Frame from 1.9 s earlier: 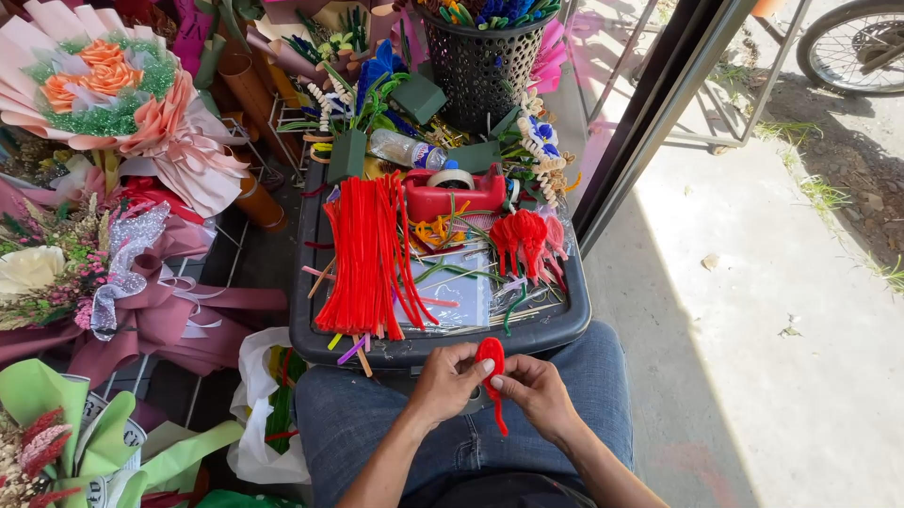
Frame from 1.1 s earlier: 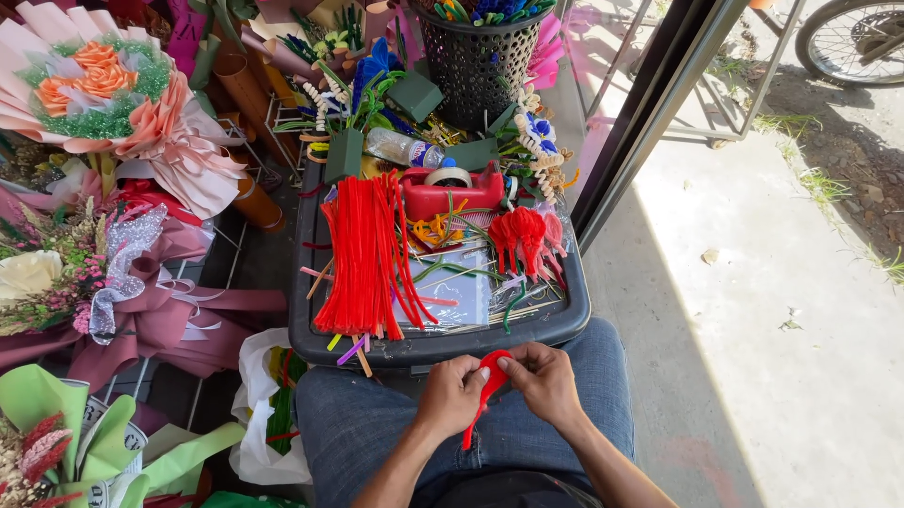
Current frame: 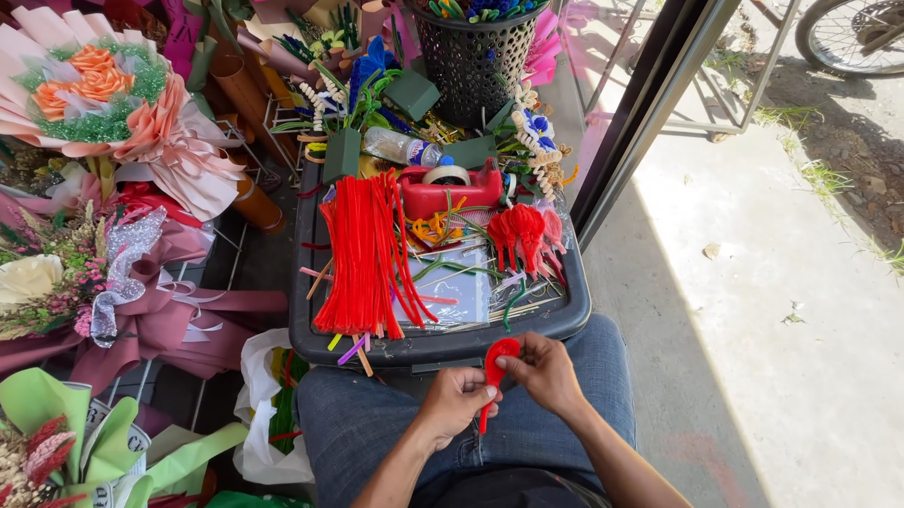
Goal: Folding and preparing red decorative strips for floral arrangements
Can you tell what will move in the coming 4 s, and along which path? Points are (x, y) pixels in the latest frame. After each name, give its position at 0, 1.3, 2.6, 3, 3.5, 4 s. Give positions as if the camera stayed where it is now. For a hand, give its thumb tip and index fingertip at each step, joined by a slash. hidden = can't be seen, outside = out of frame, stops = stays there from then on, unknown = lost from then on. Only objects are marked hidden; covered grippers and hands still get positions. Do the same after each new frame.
red pipe-cleaner petal: (496, 363) (491, 364) (504, 351) (495, 364) (495, 378) (496, 391)
left hand: (496, 388)/(501, 386) (486, 375)/(480, 398) (490, 381)/(474, 409) (482, 347)/(483, 342) (488, 351)/(505, 353) (485, 357)/(499, 365)
right hand: (498, 359)/(500, 357) (500, 357)/(502, 364) (501, 355)/(508, 381) (495, 371)/(517, 395) (492, 369)/(486, 388) (488, 373)/(486, 401)

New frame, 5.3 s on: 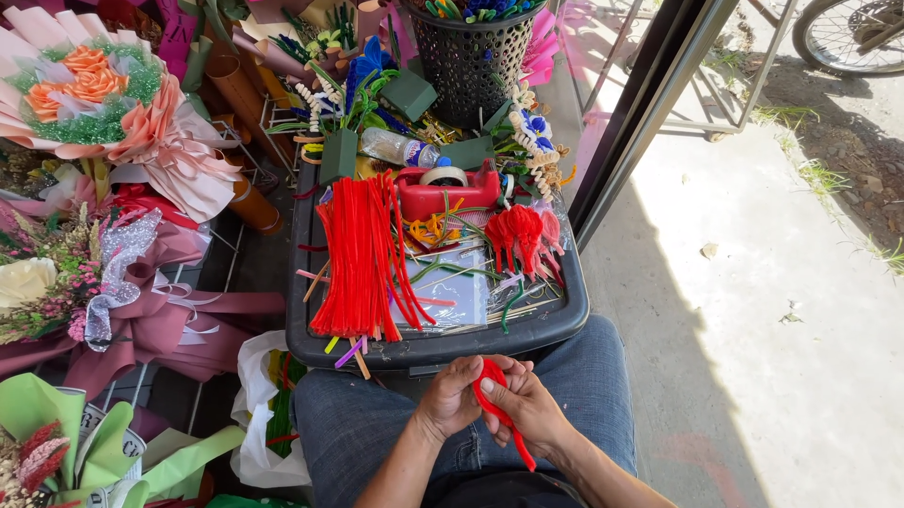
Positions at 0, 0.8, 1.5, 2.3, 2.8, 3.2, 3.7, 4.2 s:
red pipe-cleaner petal: (492, 389) (480, 365) (478, 373) (485, 354) (494, 377) stops
left hand: (481, 361)/(510, 364) (474, 330)/(478, 354) (472, 339)/(478, 357) (499, 371)/(491, 381) (497, 398)/(498, 394) (485, 383)/(489, 388) stops
right hand: (479, 379)/(487, 422) (488, 382)/(479, 395) (488, 390)/(487, 410) (481, 392)/(479, 404) (500, 356)/(497, 369) stops

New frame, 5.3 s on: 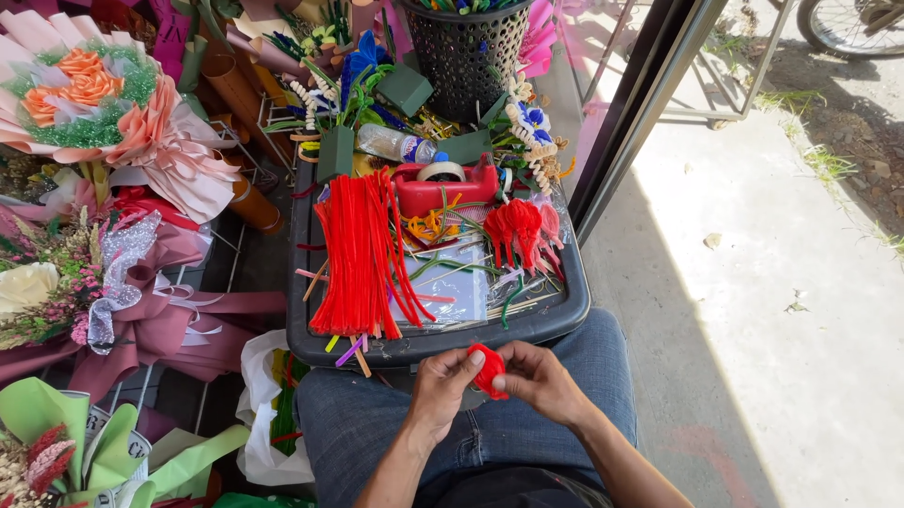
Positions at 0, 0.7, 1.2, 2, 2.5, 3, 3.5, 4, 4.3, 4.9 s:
red pipe-cleaner petal: (487, 370) (485, 391) (491, 389) (486, 391) (489, 390) (488, 379) (493, 372) (491, 383) (492, 372) (493, 361)
left hand: (482, 356)/(492, 357) (487, 364)/(483, 384) (488, 366)/(476, 384) (471, 353)/(505, 369) (475, 357)/(499, 367) (481, 346)/(490, 359) (483, 344)/(505, 342) (486, 351)/(500, 355) (478, 348)/(501, 342) (471, 342)/(480, 357)
right hand: (492, 383)/(488, 371) (491, 414)/(492, 415) (497, 412)/(497, 409) (482, 395)/(475, 407) (480, 392)/(477, 396) (485, 387)/(486, 388) (492, 372)/(481, 395) (489, 379)/(477, 407) (491, 374)/(480, 397) (493, 368)/(486, 384)

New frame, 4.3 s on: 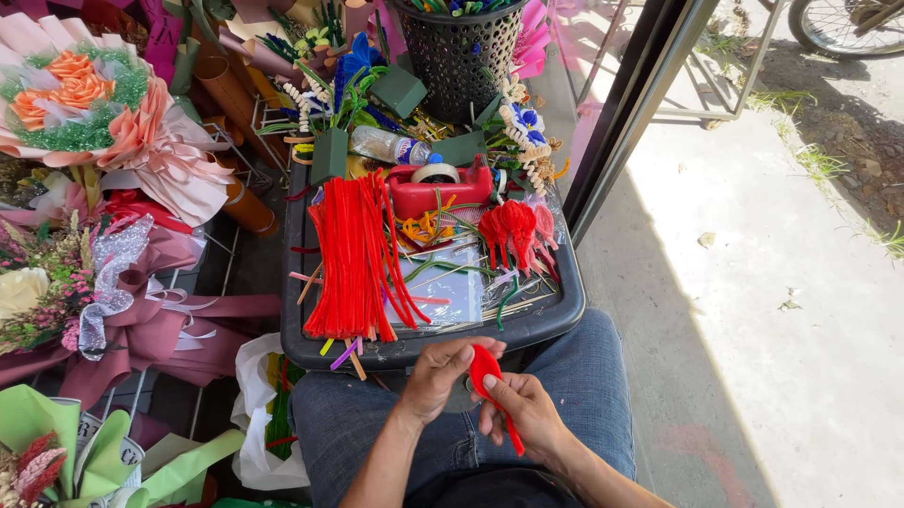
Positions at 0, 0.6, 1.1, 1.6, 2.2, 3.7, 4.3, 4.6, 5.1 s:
red pipe-cleaner petal: (486, 375) (488, 364) (477, 369) (474, 380) (477, 354) (483, 372) (484, 373) (495, 385) (494, 388)
left hand: (472, 351)/(494, 345) (465, 345)/(474, 360) (465, 351)/(477, 355) (474, 350)/(478, 370) (482, 365)/(482, 362) (483, 375)/(490, 372) (484, 374)/(488, 378) (486, 396)/(486, 406) (484, 416)/(484, 413)
right hand: (485, 377)/(474, 401) (487, 371)/(480, 388) (485, 387)/(480, 383) (487, 397)/(477, 397) (479, 389)/(476, 393) (499, 361)/(498, 376) (497, 359)/(491, 371) (502, 355)/(505, 380) (501, 354)/(497, 377)

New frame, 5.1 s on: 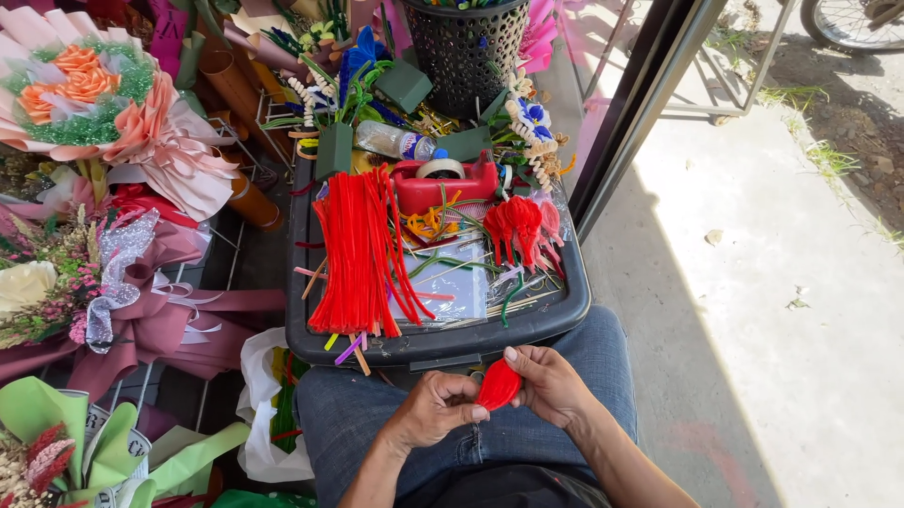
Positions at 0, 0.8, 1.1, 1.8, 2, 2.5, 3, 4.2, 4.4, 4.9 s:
red pipe-cleaner petal: (499, 385) (499, 353) (484, 374) (480, 378) (480, 374) (483, 371) (485, 346) (475, 329) (487, 287) (516, 220)
left hand: (489, 413)/(489, 410) (471, 369)/(477, 363) (474, 346)/(476, 367) (464, 337)/(487, 351) (451, 332)/(489, 337) (476, 342)/(486, 356) (465, 320)/(480, 322) (488, 344)/(488, 334) (479, 336)/(475, 322) (461, 384)/(463, 380)
right hand: (507, 351)/(502, 374) (499, 374)/(489, 379) (493, 392)/(489, 403) (484, 380)/(478, 406) (483, 383)/(479, 396) (487, 390)/(483, 394) (491, 383)/(478, 385) (489, 372)/(479, 370) (503, 327)/(496, 329) (512, 239)/(513, 259)

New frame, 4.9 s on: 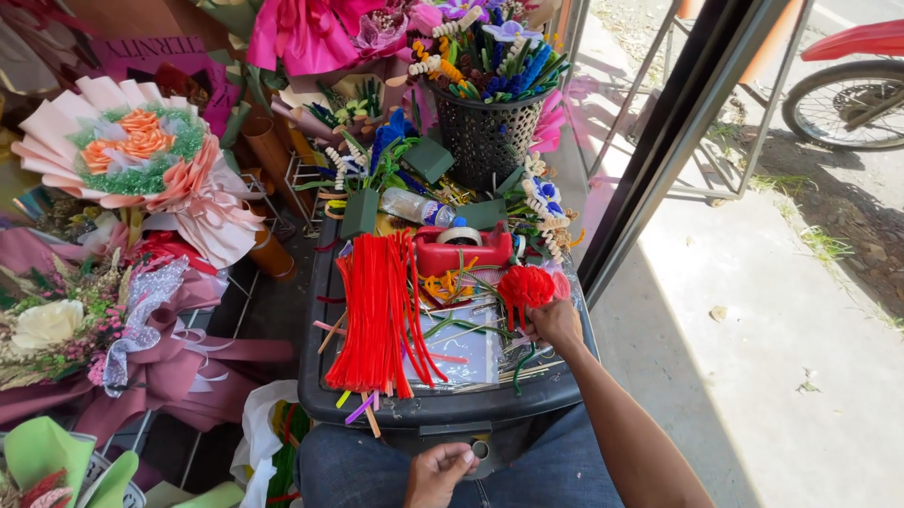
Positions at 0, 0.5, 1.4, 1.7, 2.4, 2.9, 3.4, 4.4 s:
pair of red pipe cleaners: (412, 320) (412, 320) (407, 320) (425, 326) (440, 366) (490, 396) (505, 411) (492, 413)
left hand: (471, 452)/(473, 448) (460, 456)/(465, 451) (413, 324)/(408, 342) (436, 352)/(441, 354) (476, 399)/(480, 404) (494, 443)/(487, 462) (480, 482)/(477, 494) (491, 416)/(489, 411)
right hand: (526, 306)/(526, 326) (526, 314)/(544, 339) (522, 425)/(519, 427) (502, 423)/(492, 418) (480, 465)/(474, 426) (487, 436)/(482, 426) (496, 398)/(502, 412) (505, 420)/(496, 405)

